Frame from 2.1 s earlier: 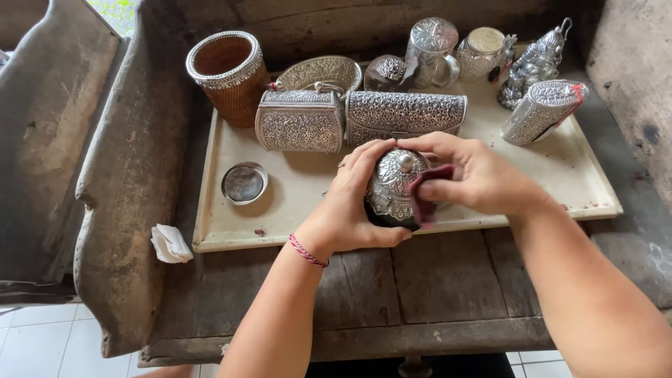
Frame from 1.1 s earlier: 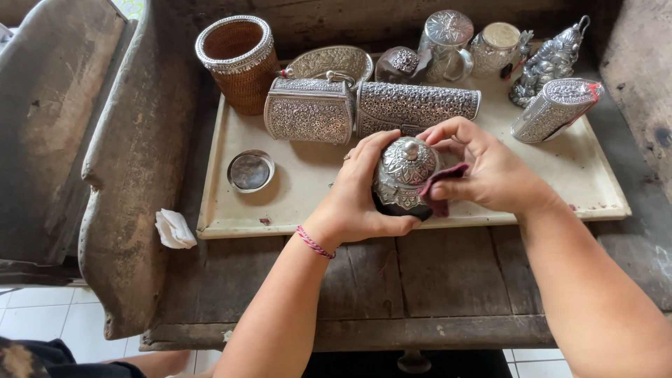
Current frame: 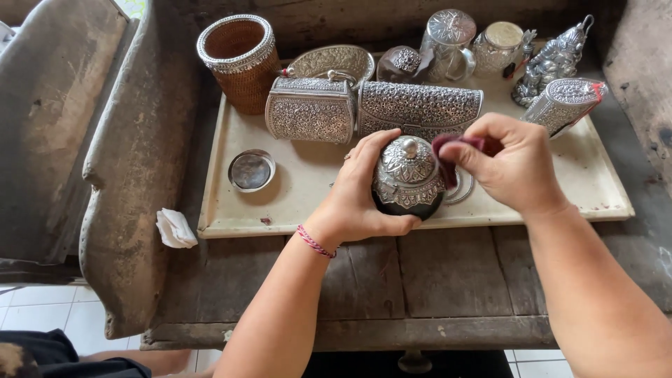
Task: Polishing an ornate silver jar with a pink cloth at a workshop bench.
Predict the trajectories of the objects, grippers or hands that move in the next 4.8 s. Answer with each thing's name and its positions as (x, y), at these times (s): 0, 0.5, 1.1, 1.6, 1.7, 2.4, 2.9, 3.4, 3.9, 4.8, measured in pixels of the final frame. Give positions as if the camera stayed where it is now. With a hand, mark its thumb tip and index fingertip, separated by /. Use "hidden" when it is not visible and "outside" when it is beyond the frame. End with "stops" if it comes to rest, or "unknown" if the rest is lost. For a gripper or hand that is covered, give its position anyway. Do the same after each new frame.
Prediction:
pink polishing cloth: (449, 155) (434, 164) (435, 157) (430, 172) (436, 162) (423, 179) (426, 177) (422, 175) (420, 175) (411, 187)
right hand: (444, 153)/(461, 153) (445, 163)/(443, 155) (436, 165)/(441, 150) (436, 179)/(438, 153) (445, 178)/(450, 165) (420, 199)/(426, 138) (416, 188)/(425, 141) (437, 192)/(436, 182) (424, 184)/(437, 153) (410, 211)/(419, 140)

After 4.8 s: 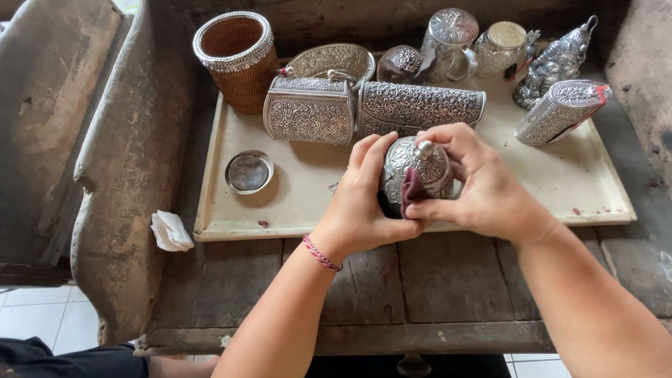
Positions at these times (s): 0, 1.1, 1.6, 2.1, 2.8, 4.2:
ornate silver lidded jar with dark base: (416, 177) (415, 181) (414, 182) (400, 178) (408, 183) (401, 179)
pink polishing cloth: (412, 191) (440, 178) (445, 175) (439, 173) (427, 182) (443, 169)
left hand: (416, 226)/(394, 138) (420, 231)/(400, 138) (418, 233)/(401, 139) (403, 221)/(389, 135) (409, 233)/(400, 134) (419, 217)/(384, 136)
right hand: (410, 216)/(419, 144) (439, 200)/(438, 135) (441, 202)/(437, 134) (435, 201)/(425, 142) (411, 213)/(417, 133) (430, 186)/(431, 165)

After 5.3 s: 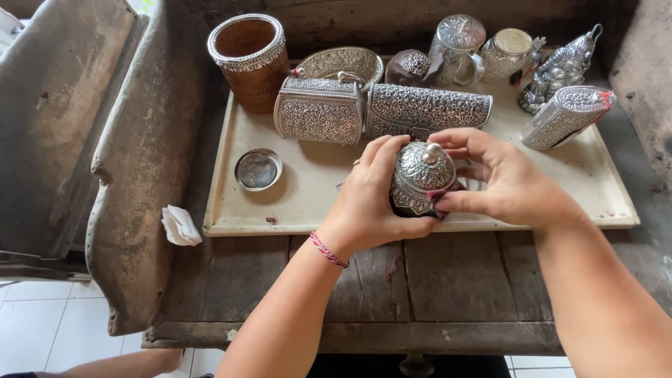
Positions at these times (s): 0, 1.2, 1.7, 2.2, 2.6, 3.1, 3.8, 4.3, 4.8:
pink polishing cloth: (443, 193) (445, 175) (447, 174) (452, 167) (447, 181) (449, 193) (409, 180) (424, 185) (423, 191)
left hand: (433, 224)/(409, 140) (432, 225)/(410, 137) (430, 227)/(414, 137) (430, 227)/(413, 139) (429, 227)/(412, 139) (431, 226)/(411, 139) (429, 228)/(411, 139) (426, 228)/(410, 138) (417, 221)/(406, 135)
right hand: (441, 209)/(430, 142) (447, 179)/(449, 152) (446, 182)/(427, 142) (444, 181)/(428, 145) (446, 194)/(428, 143) (445, 212)/(424, 143) (402, 194)/(421, 145) (409, 198)/(421, 145) (406, 208)/(420, 140)

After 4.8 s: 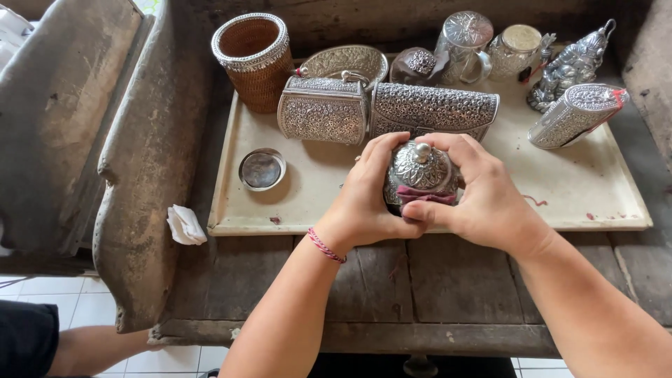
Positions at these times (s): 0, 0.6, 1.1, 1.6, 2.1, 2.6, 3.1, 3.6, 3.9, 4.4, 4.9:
pink polishing cloth: (424, 195) (422, 195) (434, 190) (459, 179) (430, 174) (441, 155) (445, 176) (444, 194) (415, 199) (420, 194) (437, 162)
left hand: (418, 225)/(406, 139) (421, 225)/(407, 140) (422, 231)/(416, 136) (421, 231)/(420, 142) (421, 233)/(426, 145) (422, 233)/(425, 144) (419, 231)/(422, 145) (414, 227)/(418, 145) stops
right hand: (407, 212)/(421, 143) (412, 212)/(415, 145) (420, 205)/(425, 140) (458, 184)/(463, 169) (424, 178)/(437, 159) (435, 164)/(433, 151) (436, 190)/(432, 150) (444, 206)/(427, 146) (410, 213)/(417, 144) (418, 205)/(416, 141) (426, 175)/(440, 146)

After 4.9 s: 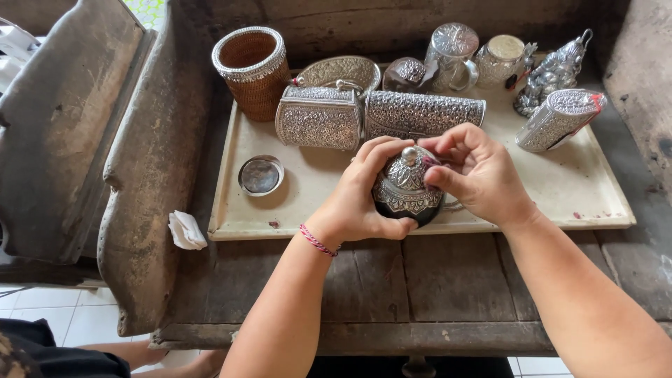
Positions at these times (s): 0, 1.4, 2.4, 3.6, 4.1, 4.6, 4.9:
pink polishing cloth: (430, 164) (414, 178) (415, 197) (425, 186) (430, 184) (423, 181) (424, 161)
left hand: (410, 227)/(408, 144) (424, 228)/(418, 144) (413, 222)/(405, 140) (416, 223)/(405, 137) (418, 238)/(419, 147) (414, 233)/(413, 145) (415, 232)/(411, 144)
right hand: (420, 175)/(433, 148) (412, 187)/(421, 150) (407, 212)/(409, 134) (413, 205)/(415, 142) (421, 186)/(424, 151) (422, 186)/(438, 176) (422, 156)/(420, 151)

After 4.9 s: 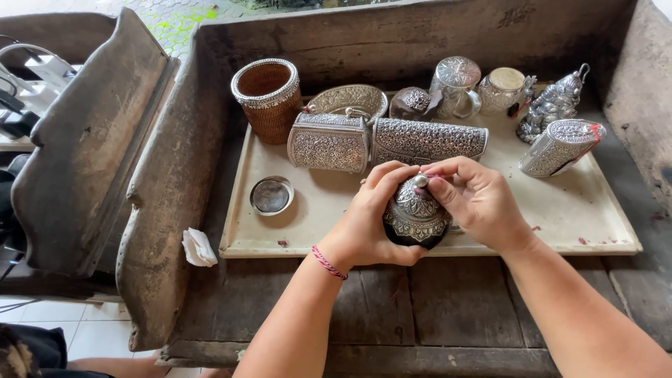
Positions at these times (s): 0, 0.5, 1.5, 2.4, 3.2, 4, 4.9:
pink polishing cloth: (428, 186) (415, 204) (433, 194) (409, 215) (443, 206) (433, 203) (439, 207)
left hand: (420, 254)/(416, 170) (422, 257)/(421, 172) (423, 258)/(424, 172) (416, 250)/(409, 166) (421, 242)/(407, 160) (425, 246)/(413, 163) (432, 249)/(413, 164)
right hand: (427, 181)/(425, 176) (414, 214)/(424, 180) (431, 198)/(429, 174) (403, 227)/(416, 171) (434, 209)/(420, 160) (412, 216)/(431, 171) (425, 207)/(429, 176)

